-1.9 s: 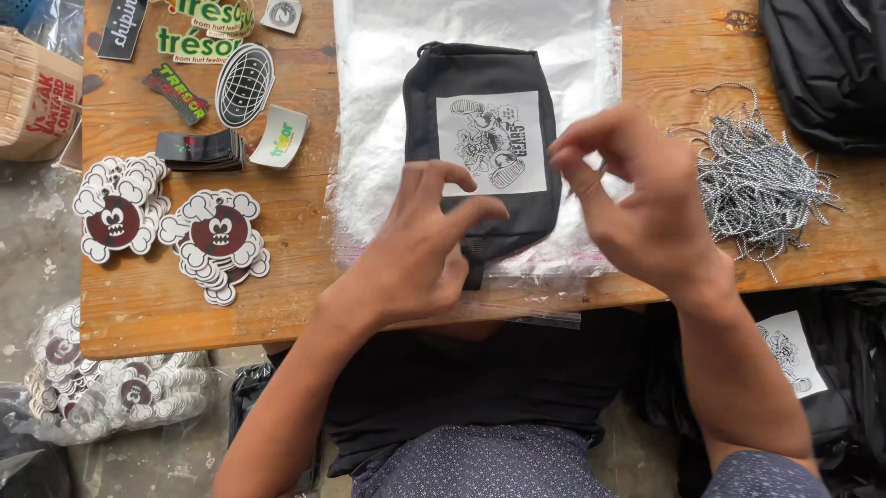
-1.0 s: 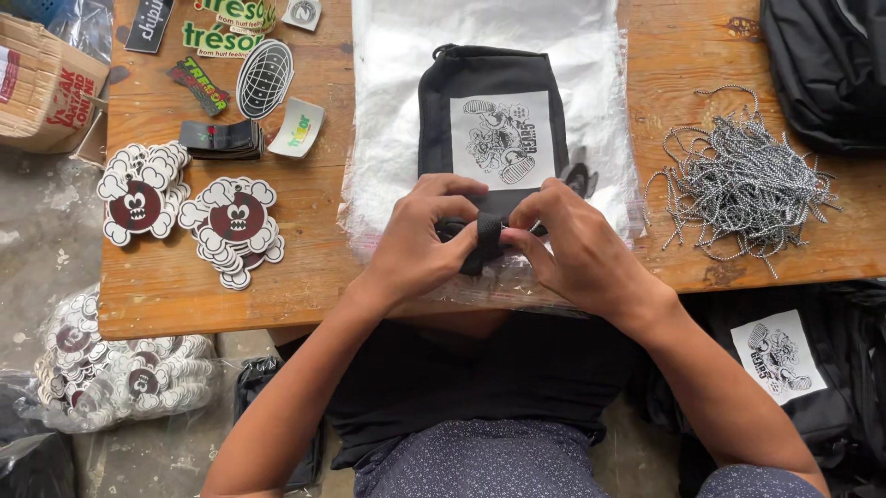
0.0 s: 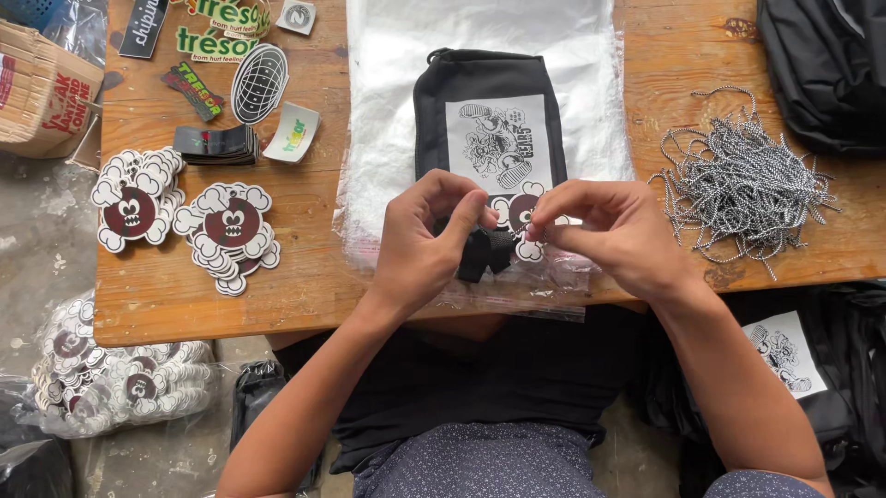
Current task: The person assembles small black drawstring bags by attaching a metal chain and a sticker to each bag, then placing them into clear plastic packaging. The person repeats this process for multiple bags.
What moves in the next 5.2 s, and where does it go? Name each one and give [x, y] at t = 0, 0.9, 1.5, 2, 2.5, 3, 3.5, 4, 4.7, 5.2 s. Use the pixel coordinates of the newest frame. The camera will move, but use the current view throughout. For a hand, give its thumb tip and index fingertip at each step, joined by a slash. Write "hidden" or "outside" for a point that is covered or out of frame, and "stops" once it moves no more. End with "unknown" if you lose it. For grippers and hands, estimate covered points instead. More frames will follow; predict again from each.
maroon skull-and-crossbones tag: [523, 216] [526, 216] [522, 223] [521, 224] [520, 230] [521, 235] [530, 231] [526, 233] [527, 224] [527, 223]
black-and-white chain string: [504, 198] [516, 193] [512, 195] [510, 195] [512, 198] [515, 224] [508, 218] [510, 212] [517, 233] [526, 223]
left hand: [484, 194]/[488, 199] [496, 194]/[500, 188] [504, 196]/[504, 186] [508, 196]/[501, 188] [512, 198]/[495, 185] [519, 214]/[509, 198] [504, 209]/[512, 185] [501, 211]/[522, 197] [515, 223]/[514, 221] [522, 231]/[530, 223]
right hand: [547, 231]/[539, 225] [565, 170]/[543, 171] [541, 180]/[517, 184] [520, 188]/[522, 181] [521, 205]/[513, 197] [529, 207]/[519, 216] [511, 223]/[507, 225] [525, 206]/[517, 216] [532, 223]/[533, 230] [531, 218]/[524, 231]

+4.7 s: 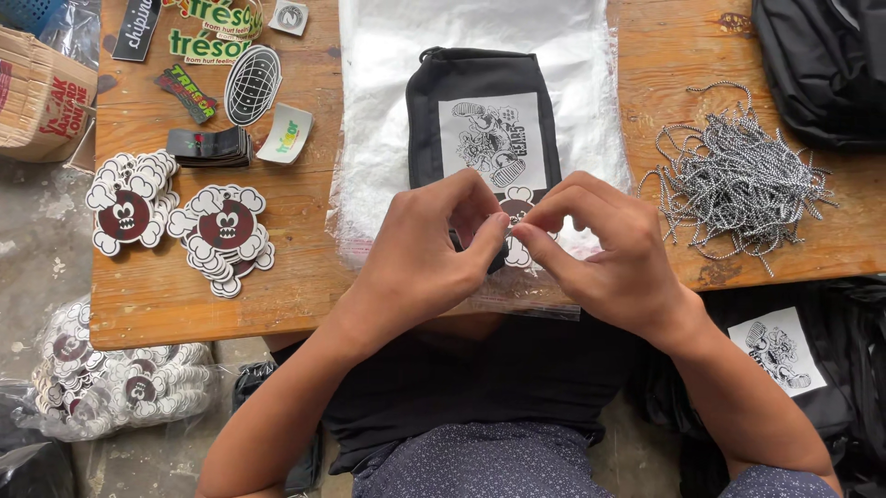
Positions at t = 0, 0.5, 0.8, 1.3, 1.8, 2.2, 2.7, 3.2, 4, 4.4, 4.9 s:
maroon skull-and-crossbones tag: [519, 220] [520, 219] [517, 218] [517, 216] [520, 224] [523, 223] [521, 224] [520, 222] [519, 222] [483, 160] [483, 157]
black-and-white chain string: [509, 230] [519, 219] [519, 212] [508, 210] [504, 211] [509, 208] [511, 205] [508, 204] [491, 244] [477, 220] [477, 220]
left hand: [507, 219]/[506, 218] [514, 227]/[522, 219] [508, 218]/[517, 215] [505, 215]/[513, 215] [500, 220]/[506, 217] [503, 209]/[510, 213] [510, 210]/[509, 209] [496, 198]/[497, 200] [481, 211]/[478, 209] [453, 200]/[448, 167] [457, 178]/[408, 130]
right hand: [525, 219]/[526, 226] [524, 215]/[518, 228] [525, 207]/[515, 228] [514, 204]/[515, 214] [513, 210]/[504, 221] [517, 206]/[515, 209] [521, 211]/[519, 210] [526, 193]/[527, 201] [528, 222]/[524, 162] [507, 116]/[508, 85] [515, 144]/[551, 132]

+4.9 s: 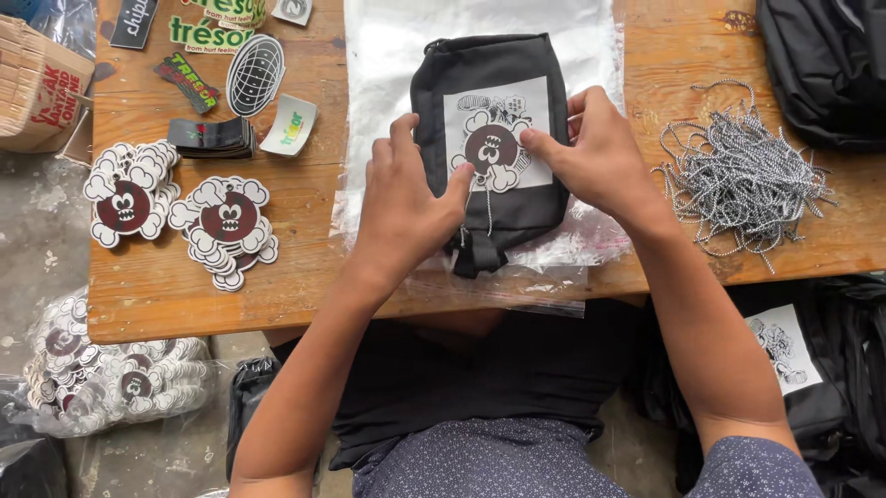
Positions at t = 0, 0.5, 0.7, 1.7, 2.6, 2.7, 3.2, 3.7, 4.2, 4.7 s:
black pouch with white printed patch: [490, 141] [532, 99] [525, 97] [660, 77] [754, 131] [704, 177] [645, 231] [638, 159] [613, 94] [587, 60]
maroon skull-and-crossbones tag: [491, 149] [534, 99] [538, 98] [653, 82] [750, 154] [695, 203] [641, 241] [622, 168] [594, 127] [569, 89]
black-and-white chain string: [482, 212] [512, 189] [529, 185] [669, 176] [770, 245] [730, 279] [683, 304] [628, 231] hidden hidden
clear plastic packaging bag: hidden hidden hidden [472, 137] [484, 122] [494, 109] [513, 85] [534, 83] [542, 71] [556, 74]
left hand: [467, 169]/[416, 121] [484, 117]/[464, 94] [498, 120]/[492, 85] [541, 163]/[543, 158] [515, 116]/[500, 123] [516, 114]/[508, 112] [549, 77]/[528, 85] [580, 135]/[601, 115] [610, 128]/[622, 132] [600, 165]/[648, 144]
right hand: [524, 136]/[559, 125] [581, 72]/[626, 44] [555, 89]/[593, 17] [668, 117]/[698, 72] [773, 180]/[800, 131] [736, 212]/[759, 149] [676, 252]/[681, 200] [632, 183]/[650, 144] [609, 144]/[625, 132] [588, 130]/[584, 108]

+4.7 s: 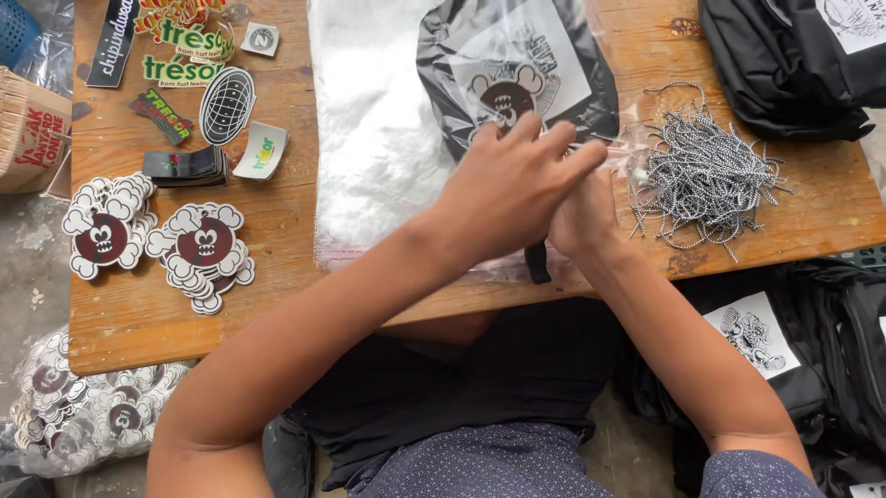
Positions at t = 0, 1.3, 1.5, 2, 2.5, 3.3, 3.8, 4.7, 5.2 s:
black pouch with white printed patch: [518, 76] [534, 47] [525, 52] [503, 67] [478, 85] stops
maroon skull-and-crossbones tag: [507, 104] [518, 37] [512, 47] [493, 61] [473, 98] stops
clear plastic packaging bag: [498, 90] [503, 104] [499, 109] [478, 109] [468, 118] [460, 140] [460, 140] [458, 137] [459, 132]
left hand: [547, 172]/[586, 150] [426, 248]/[443, 200] [432, 253]/[436, 209] [431, 253]/[438, 211] [404, 245]/[407, 204] [433, 176]/[426, 118] [445, 160]/[437, 99] [387, 114]/[336, 73] [396, 131]/[345, 51]
right hand: [537, 140]/[533, 120] [550, 71]/[535, 66] [558, 67]/[537, 58] [570, 77]/[530, 75] [558, 186]/[568, 173] [490, 119]/[499, 75] [480, 110]/[493, 61] [542, 59]/[552, 71] [538, 63]/[564, 52]

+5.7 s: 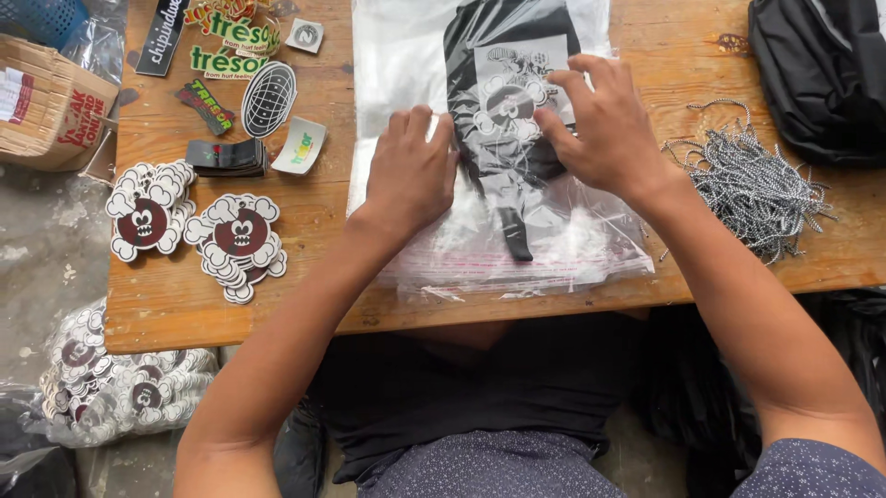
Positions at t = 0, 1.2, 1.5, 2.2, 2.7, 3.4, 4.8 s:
clear plastic packaging bag: [491, 138] [489, 128] [489, 128] [489, 128] [489, 128] [511, 134] [504, 153]
small white tresor sticker: [299, 145] [277, 146] [275, 146] [314, 135] [590, 189] [565, 189] [522, 62]
left hand: [455, 154]/[445, 124] [224, 187]/[225, 170] [219, 184]/[225, 167] [297, 169]/[298, 147] [536, 297]/[546, 175] [533, 153]/[538, 153] [402, 280]/[432, 228]
right hand: [539, 113]/[551, 80] [300, 183]/[305, 161] [298, 172]/[295, 163] [355, 136]/[349, 134] [623, 208]/[607, 198] [542, 265]/[549, 192] [658, 269]/[653, 254]

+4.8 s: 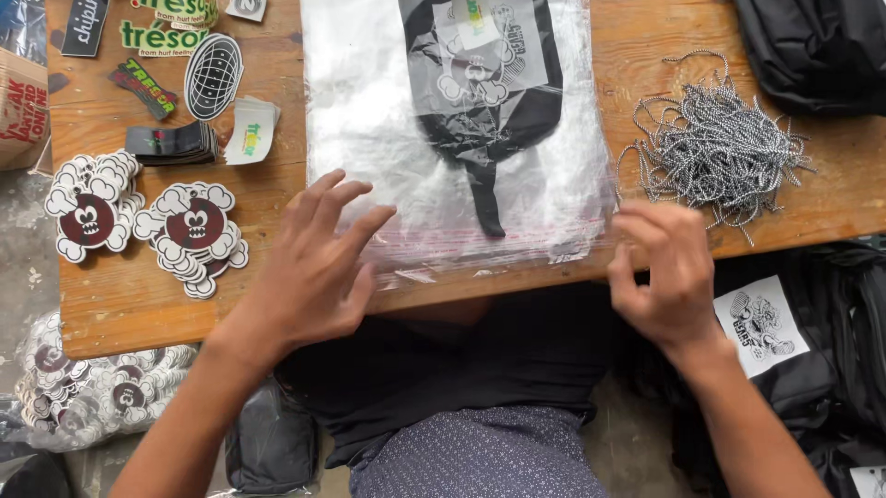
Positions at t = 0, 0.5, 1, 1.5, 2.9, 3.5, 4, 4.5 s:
clear plastic packaging bag: [457, 125] [454, 127] [452, 117] [452, 113] [450, 74] stops
left hand: [359, 266]/[385, 209] [347, 272]/[395, 213] [351, 260]/[386, 206] [371, 242]/[389, 179] [343, 109]/[350, 132] [355, 132]/[338, 132] [477, 182]/[444, 78] [451, 159]/[428, 83]
right hand: [624, 238]/[618, 223] [602, 221]/[575, 189] [609, 189]/[584, 181] [612, 139]/[593, 140] [599, 45]/[599, 67] [572, 51]/[587, 67] [573, 52]/[585, 69] [566, 55]/[580, 82]

